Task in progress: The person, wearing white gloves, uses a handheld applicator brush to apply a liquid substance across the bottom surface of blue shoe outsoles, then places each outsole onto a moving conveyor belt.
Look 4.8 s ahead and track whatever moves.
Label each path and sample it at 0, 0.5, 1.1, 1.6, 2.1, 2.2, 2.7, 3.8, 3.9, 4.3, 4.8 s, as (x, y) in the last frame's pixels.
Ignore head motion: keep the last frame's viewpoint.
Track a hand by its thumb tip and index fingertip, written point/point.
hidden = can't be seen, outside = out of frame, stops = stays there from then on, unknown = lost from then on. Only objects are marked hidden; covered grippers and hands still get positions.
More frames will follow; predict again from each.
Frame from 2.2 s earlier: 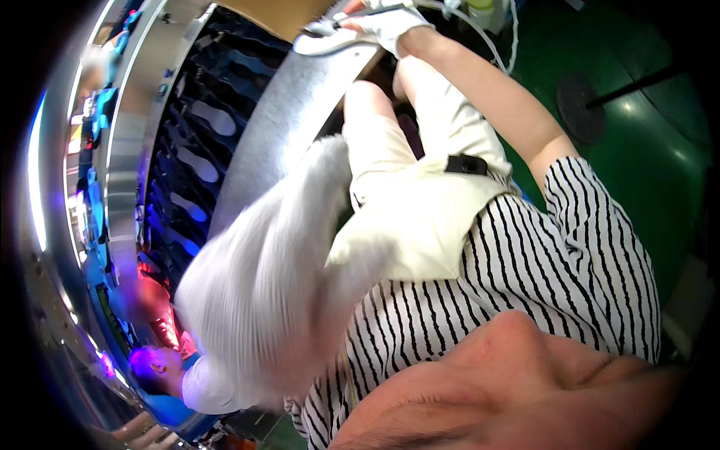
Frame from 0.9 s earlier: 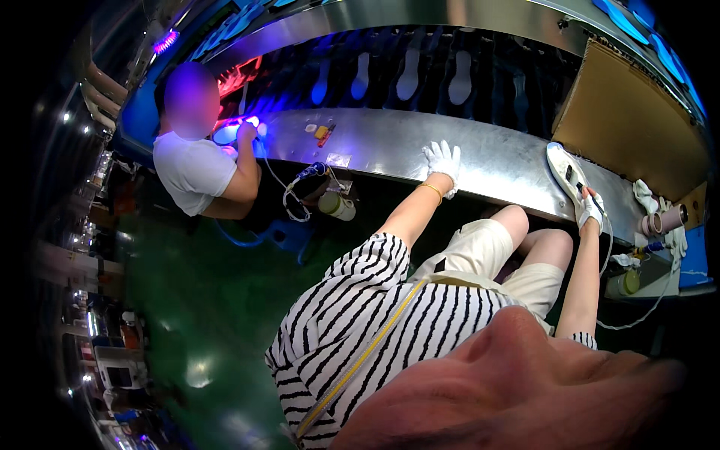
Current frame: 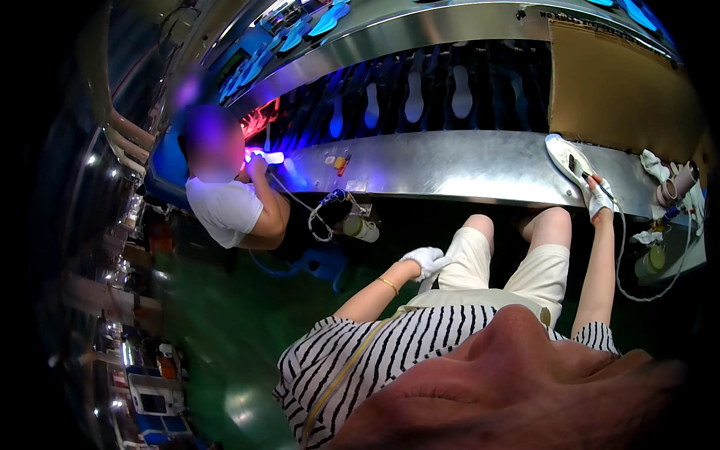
black applicator brush with hose: (593, 182) (596, 182) (596, 184) (608, 202) (605, 199) (598, 191) (561, 154) (502, 160) (501, 159) (494, 172) (483, 208)
blue shoe outsole: hidden hidden (280, 43) (328, 22) (323, 24) (323, 23) (324, 98) (456, 183) (456, 183) (465, 186) (454, 185)
left hand: (451, 262)/(436, 266) (411, 284)/(400, 288) (361, 126)/(353, 101) (336, 32)/(317, 21) (327, 31)/(321, 27) (344, 31)/(336, 28) (270, 54)/(296, 57) (426, 166)/(470, 158) (427, 167)/(470, 158) (431, 166)/(463, 160) (415, 163)/(468, 166)
right hand: (589, 179)/(592, 175) (592, 179)/(596, 175) (595, 178)/(595, 175) (603, 195)/(606, 193) (602, 196)/(603, 193) (599, 191)/(600, 187) (567, 157)/(568, 149) (484, 158)/(495, 151) (483, 158)/(495, 151) (475, 173)/(484, 163) (469, 209)/(475, 202)

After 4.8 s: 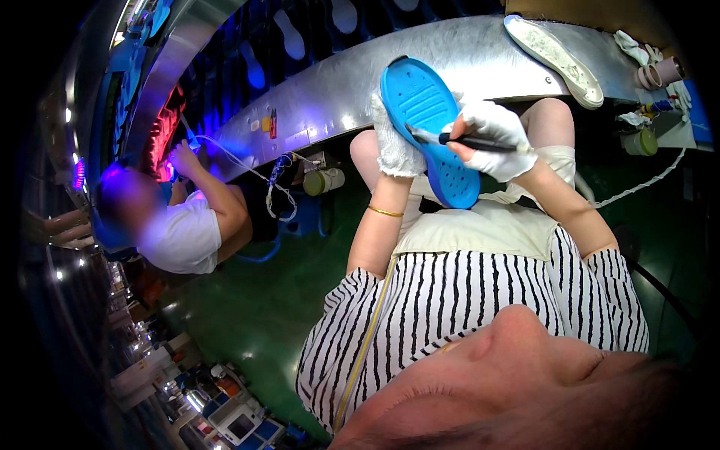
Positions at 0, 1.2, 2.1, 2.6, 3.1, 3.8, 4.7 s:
black applicator brush with hose: (470, 141) (470, 110) (470, 104) (473, 76) (489, 63) (466, 96) (475, 97)
blue shoe outsole: (431, 133) (342, 64) (421, 62) (421, 63) (371, 83) (439, 102) (413, 69)
left hand: (359, 108)/(427, 86) (311, 104)/(367, 39) (418, 35)/(430, 41) (417, 31)/(431, 41) (323, 51)/(385, 40) (389, 80)/(423, 62) (364, 85)/(416, 58)
right hand: (453, 146)/(458, 137) (454, 116)/(457, 113) (462, 120)/(456, 118) (465, 95)/(460, 91) (475, 73)/(479, 64) (456, 103)/(453, 90) (458, 105)/(461, 97)

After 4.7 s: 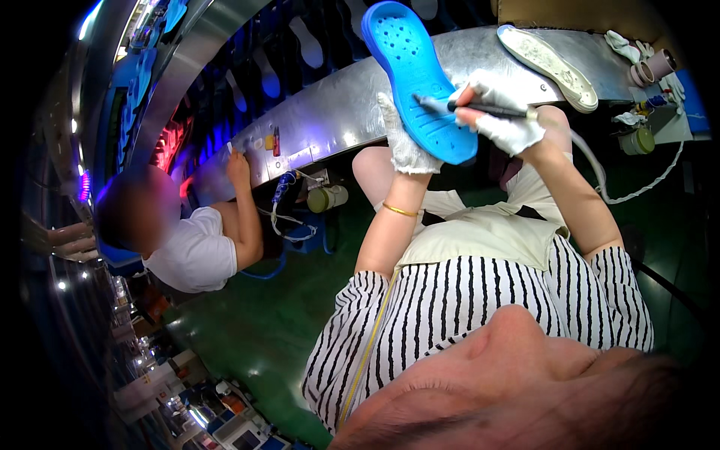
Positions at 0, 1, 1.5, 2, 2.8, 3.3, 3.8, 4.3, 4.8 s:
black applicator brush with hose: (478, 108) (468, 113) (467, 114) (476, 109) (461, 136) (466, 106) (483, 22) (465, 66) (525, 72)
blue shoe outsole: (419, 82) (383, 57) (406, 54) (448, 73) (400, 55) (407, 61) (428, 67) (413, 66) outside
left hand: (370, 98)/(420, 71) (339, 84)/(389, 44) (347, 61)/(396, 42) (406, 52)/(432, 62) (367, 63)/(411, 44) (373, 78)/(411, 56) (381, 80)/(436, 61) (368, 70)/(416, 53) outside
right hand: (462, 117)/(464, 108) (454, 128)/(452, 119) (460, 128)/(459, 119) (465, 132)/(458, 125) (448, 143)/(449, 131) (447, 114)/(450, 107) (460, 26)/(461, 22) (461, 75)/(456, 66) (506, 80)/(508, 68)

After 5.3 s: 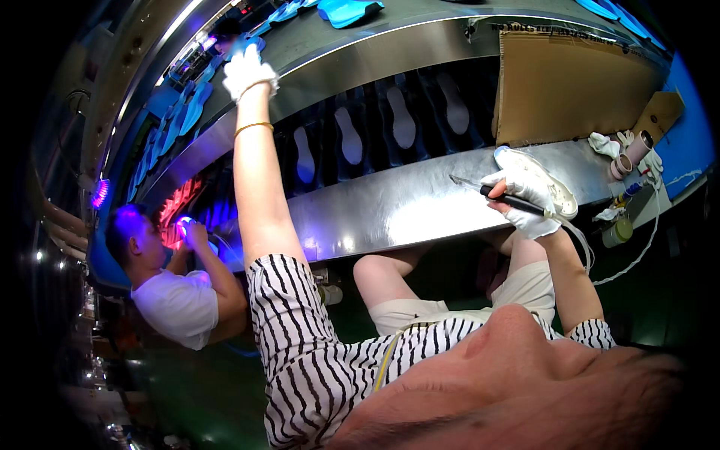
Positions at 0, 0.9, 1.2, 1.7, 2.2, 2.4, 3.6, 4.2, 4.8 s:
black applicator brush with hose: (509, 199) (509, 210) (519, 214) (480, 206) (471, 220) (463, 246) (464, 242) (480, 233) (468, 230)
blue shoe outsole: hidden (259, 83) (405, 255) (443, 254) (446, 247) (441, 247) (387, 197) (423, 186) (430, 189)
left hand: (265, 63)/(252, 47) (159, 100)/(185, 72) (350, 150)/(384, 168) (393, 216)/(438, 198) (397, 216)/(434, 201) (392, 218)/(435, 202) (353, 216)/(417, 177) (389, 202)/(440, 175) (431, 161)/(443, 172)
right hand: (493, 206)/(495, 196) (493, 217)/(496, 207) (498, 216)/(503, 202) (464, 211)/(471, 200) (454, 226)/(458, 214) (448, 250)/(450, 239) (451, 249)/(452, 242) (468, 248)/(468, 242) (467, 241)/(464, 238)

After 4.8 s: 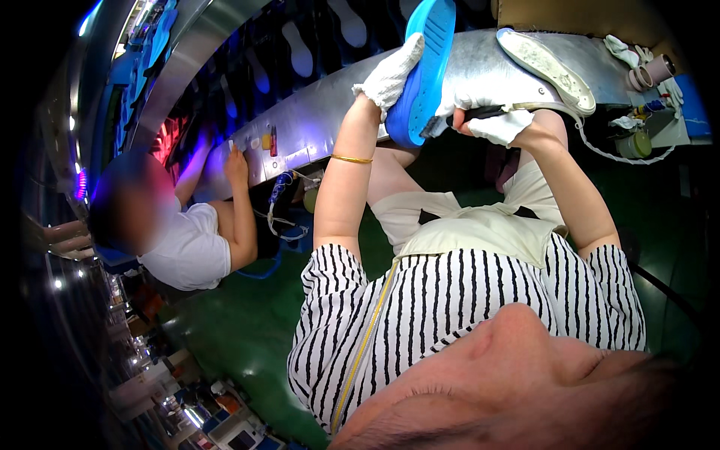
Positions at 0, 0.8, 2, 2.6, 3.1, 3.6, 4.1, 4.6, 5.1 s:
black applicator brush with hose: (472, 114) (498, 89) (484, 110) (480, 110) (470, 124) (491, 116) (477, 115) (509, 99) (486, 110)
blue shoe outsole: (423, 70) (402, 95) (421, 91) (408, 60) (394, 50) (411, 47) (464, 68) (468, 83) (430, 56)
left hand: (420, 38)/(438, 52) (363, 68)/(413, 63) (369, 80)/(418, 60) (364, 82)/(406, 53) (357, 65)/(402, 32) (359, 48)/(414, 28) (423, 43)/(451, 54) (436, 50)/(453, 63) (387, 63)/(426, 50)
right hand: (472, 126)/(468, 123) (481, 94)/(486, 82) (468, 120)/(468, 108) (460, 118)/(465, 110) (459, 133)/(458, 122) (476, 132)/(476, 121) (478, 129)/(470, 124) (503, 117)/(499, 111) (458, 122)/(460, 119)

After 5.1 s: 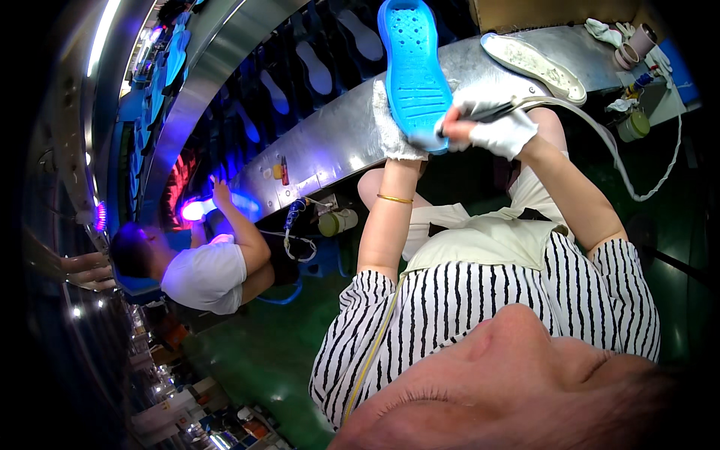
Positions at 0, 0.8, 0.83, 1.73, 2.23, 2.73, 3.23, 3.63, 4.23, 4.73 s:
black applicator brush with hose: (472, 119) (468, 58) (475, 43) (514, 81) (509, 82) (499, 95) (515, 94) (497, 112) (464, 114) (462, 169)
blue shoe outsole: (415, 74) (416, 79) (419, 79) (309, 11) (188, 24) hidden hidden hidden hidden hidden
blue shoe outsole: hidden hidden hidden hidden hidden (178, 51) (289, 118) (426, 174) (447, 148) (428, 158)
left hand: (376, 87)/(412, 68) (378, 93)/(418, 69) (377, 93)/(420, 68) (238, 27)/outside (220, 5)/outside (201, 59)/(191, 57) (164, 162)/(204, 156) (356, 134)/(416, 109) (381, 121)/(426, 100) (366, 129)/(428, 107)
right hand: (447, 135)/(449, 132) (451, 63)/(450, 59) (451, 49)/(450, 47) (499, 89)/(497, 82) (498, 94)/(496, 83) (490, 103)/(487, 93) (499, 97)/(499, 84) (476, 118)/(482, 105) (447, 127)/(447, 114) (450, 175)/(450, 163)

